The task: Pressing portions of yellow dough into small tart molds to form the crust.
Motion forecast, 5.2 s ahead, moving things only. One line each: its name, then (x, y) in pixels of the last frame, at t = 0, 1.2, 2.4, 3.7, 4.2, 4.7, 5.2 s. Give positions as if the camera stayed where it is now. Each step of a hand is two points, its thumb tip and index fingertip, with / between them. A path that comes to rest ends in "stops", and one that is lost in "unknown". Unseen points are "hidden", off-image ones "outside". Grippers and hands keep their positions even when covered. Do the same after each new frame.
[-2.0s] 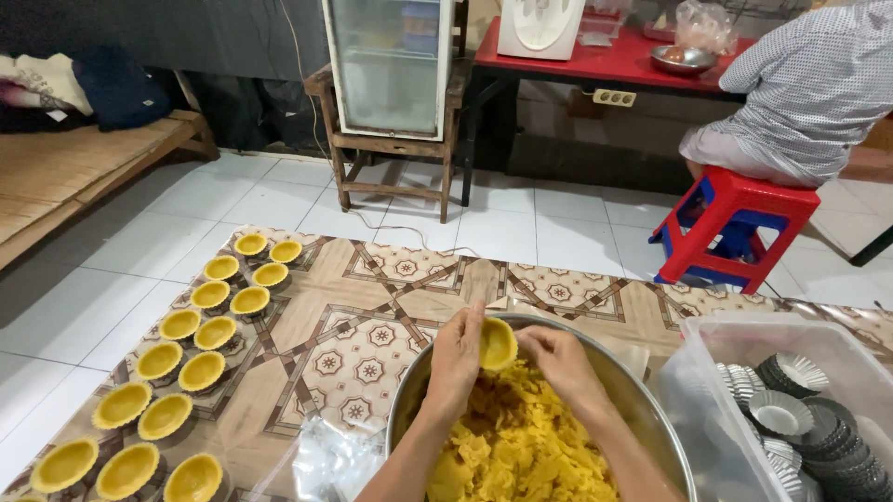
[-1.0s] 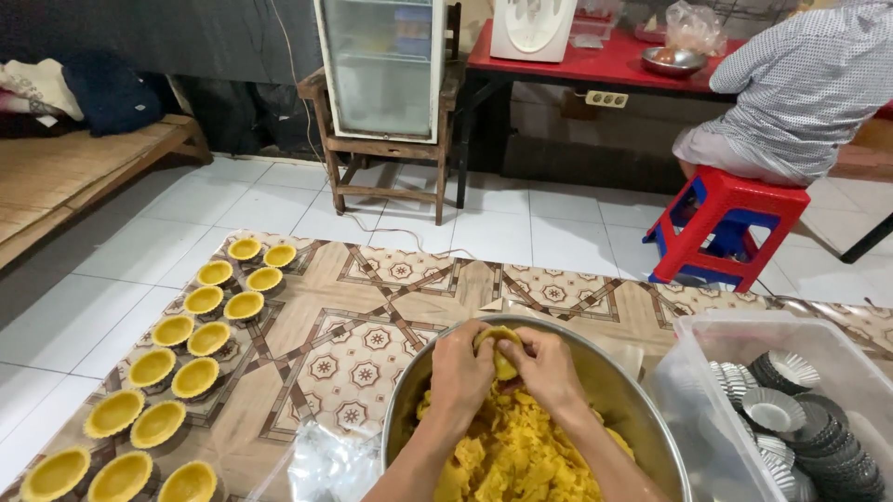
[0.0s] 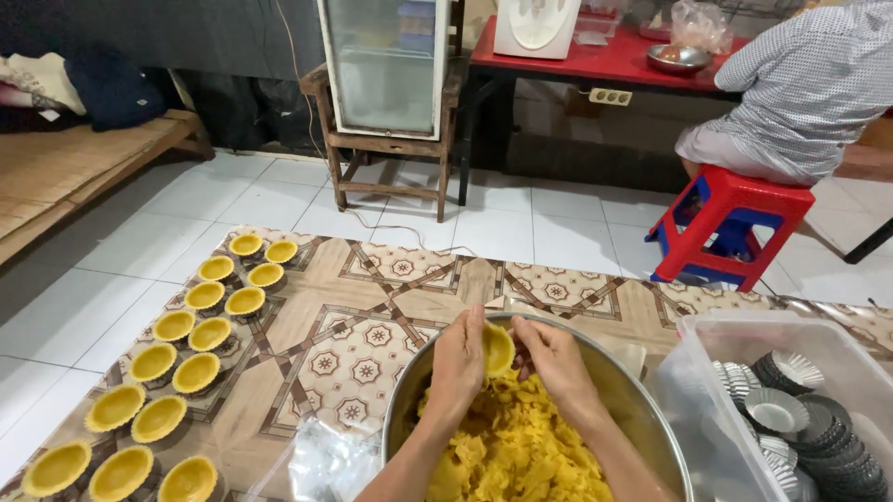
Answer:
small tart mold lined with yellow dough: (497, 349) (510, 326) (509, 351) (506, 361) (506, 358) (507, 341) (504, 342)
left hand: (480, 307)/(489, 344) (511, 339)/(506, 305) (498, 337)/(507, 335) (490, 346)/(496, 352) (492, 338)/(496, 350) (524, 365)/(507, 327) (519, 371)/(502, 336)
right hand: (514, 323)/(502, 349) (531, 321)/(513, 323) (506, 341)/(496, 330) (503, 343)/(493, 354) (498, 344)/(498, 364) (516, 330)/(514, 347) (513, 323)/(501, 343)

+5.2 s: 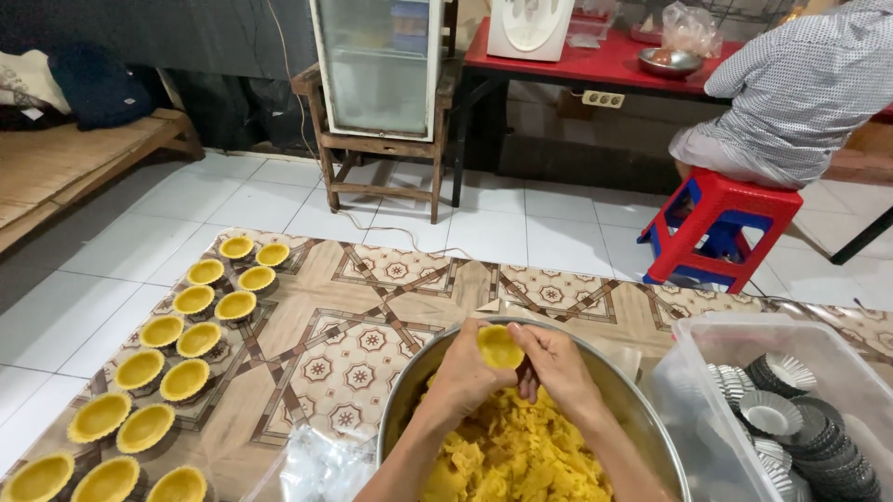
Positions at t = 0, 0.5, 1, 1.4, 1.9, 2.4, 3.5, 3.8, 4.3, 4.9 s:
small tart mold lined with yellow dough: (500, 349) (507, 351) (513, 354) (510, 352) (505, 344) (498, 329) (499, 360) (500, 363) (502, 361) (496, 353)
left hand: (515, 378)/(498, 342) (516, 388)/(498, 334) (519, 393)/(507, 337) (512, 386)/(508, 331) (517, 369)/(501, 328) (501, 334)/(502, 308) (492, 356)/(492, 353) (495, 354)/(496, 358) (489, 347)/(496, 355) (514, 379)/(481, 321)
right hand: (509, 329)/(497, 349) (531, 315)/(511, 344) (525, 358)/(513, 354) (533, 317)/(523, 339) (532, 329)/(522, 324) (491, 366)/(497, 302) (499, 346)/(491, 347) (497, 347)/(495, 354) (501, 344)/(496, 351) (497, 344)/(503, 357)

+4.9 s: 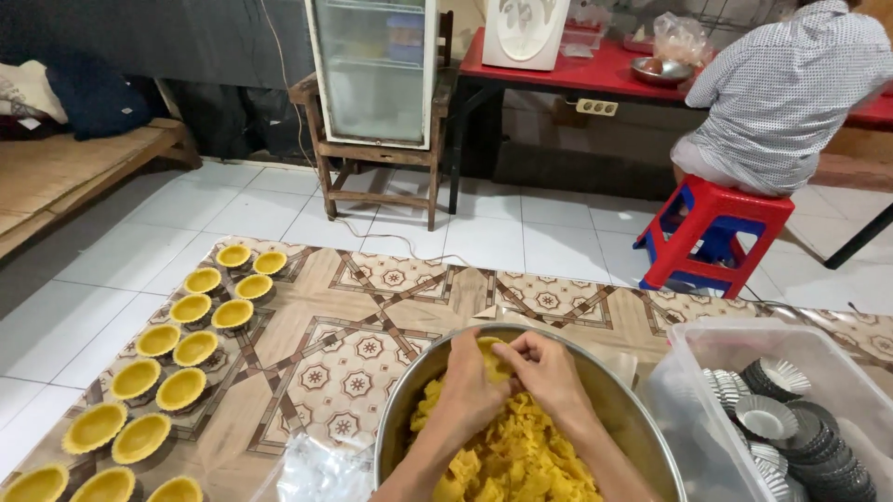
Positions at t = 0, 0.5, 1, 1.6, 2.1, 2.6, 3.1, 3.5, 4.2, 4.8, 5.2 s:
small tart mold lined with yellow dough: (494, 360) (497, 355) (504, 362) (489, 349) (496, 354) (483, 349) (481, 343) (483, 341) (488, 345) stops
left hand: (511, 386)/(479, 327) (526, 378)/(490, 319) (511, 396)/(498, 313) (506, 335)/(490, 322) (479, 324)/(499, 326) (462, 323)/(472, 339) (454, 317)/(472, 325) (456, 313)/(489, 317) (464, 315)/(496, 314) (477, 326)/(495, 324) (515, 361)/(501, 332)
right hand: (494, 350)/(501, 364) (510, 334)/(510, 357) (506, 337)/(505, 354) (512, 338)/(497, 351) (510, 349)/(499, 334) (511, 390)/(510, 375) (531, 395)/(536, 410) (543, 373)/(535, 388) (548, 354)/(525, 344) (533, 355)/(529, 356) (530, 353)/(527, 350)

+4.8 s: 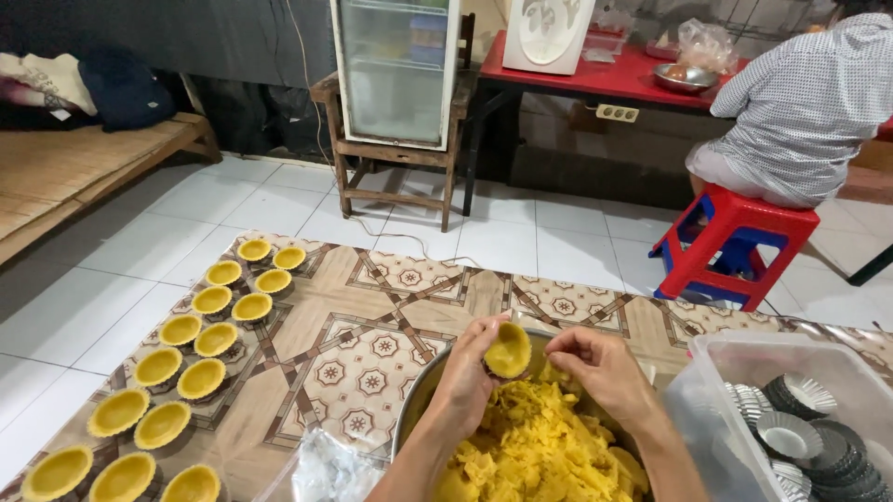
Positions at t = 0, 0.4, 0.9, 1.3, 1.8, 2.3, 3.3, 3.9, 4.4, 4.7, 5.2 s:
small tart mold lined with yellow dough: (507, 350) (508, 352) (512, 358) (517, 367) (512, 366) (512, 364) (512, 366) (513, 366) (520, 366) (515, 363) (513, 365)
small piece of yellow dough: (553, 370) (544, 365) (529, 351) (528, 348) (527, 345) (522, 348) hidden hidden hidden hidden hidden
left hand: (494, 327)/(513, 325) (533, 363)/(519, 333) (541, 375)/(523, 341) (527, 357)/(531, 349) (514, 347)/(520, 350) (526, 363)/(525, 348) (516, 360)/(519, 349) (514, 359)/(525, 354) (525, 362)/(527, 346) (510, 346)/(521, 346) (513, 345)/(523, 340)
right hand: (549, 359)/(546, 359) (547, 355)/(544, 353) (539, 354)/(539, 340) (528, 354)/(526, 350) (539, 344)/(530, 332) (532, 350)/(529, 342) (541, 356)/(537, 355) (517, 357)/(523, 362) (521, 354)/(521, 356) (518, 356)/(516, 358) (511, 361)/(514, 363)

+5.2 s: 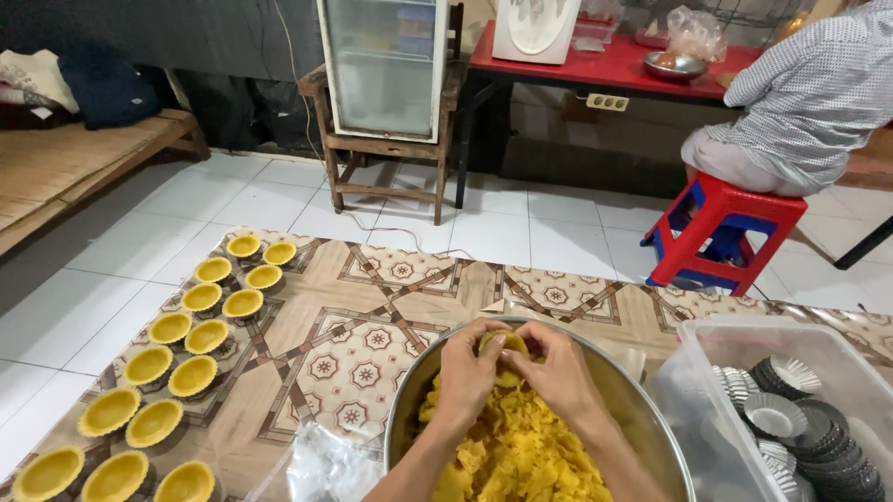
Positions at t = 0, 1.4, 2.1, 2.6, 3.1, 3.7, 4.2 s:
left hand: (504, 336)/(513, 331) (508, 344)/(503, 346) (506, 347)/(510, 339) (504, 340)/(507, 339) (497, 357)/(506, 340) (503, 343)/(500, 344) (497, 354)/(503, 350)

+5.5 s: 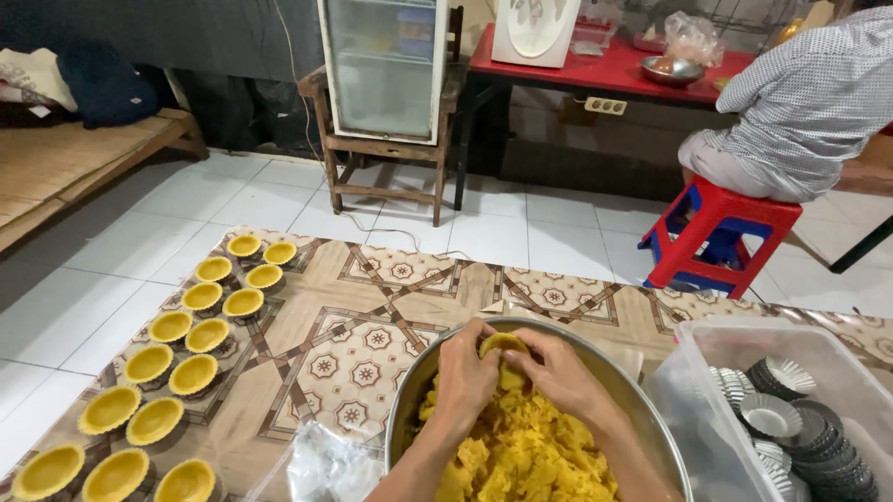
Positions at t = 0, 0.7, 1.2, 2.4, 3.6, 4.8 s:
left hand: (495, 350)/(499, 349) (495, 344)/(502, 348) (498, 342)/(506, 341) (500, 350)/(502, 343) (514, 351)/(507, 341) (519, 355)/(508, 352)
right hand: (507, 354)/(491, 347) (507, 351)/(495, 354) (501, 349)/(491, 344) (503, 348)/(504, 357) (509, 337)/(510, 345) (504, 339)/(519, 360)

